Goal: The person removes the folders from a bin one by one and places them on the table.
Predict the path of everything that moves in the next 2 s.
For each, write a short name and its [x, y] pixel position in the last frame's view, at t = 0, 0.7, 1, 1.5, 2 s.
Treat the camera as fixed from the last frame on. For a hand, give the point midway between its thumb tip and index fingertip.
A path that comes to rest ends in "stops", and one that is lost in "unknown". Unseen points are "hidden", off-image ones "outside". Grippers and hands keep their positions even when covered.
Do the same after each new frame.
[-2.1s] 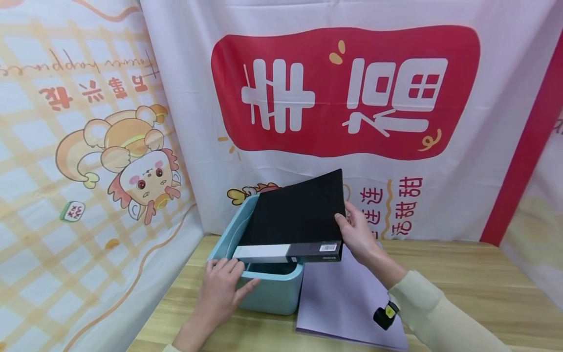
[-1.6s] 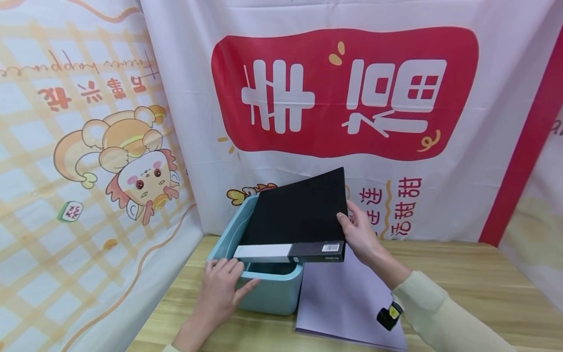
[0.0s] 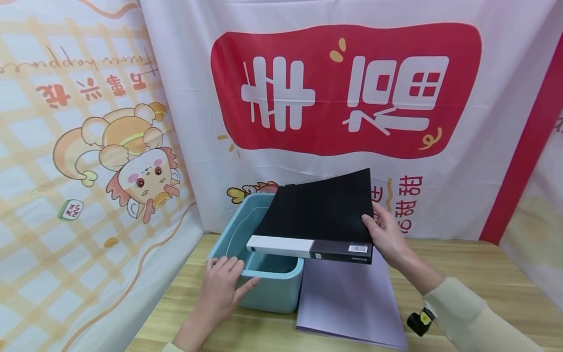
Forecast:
black folder: [318, 214] [328, 213] [334, 211] [344, 210] [357, 215]
right hand: [357, 207] [367, 204] [375, 202] [385, 201] [403, 208]

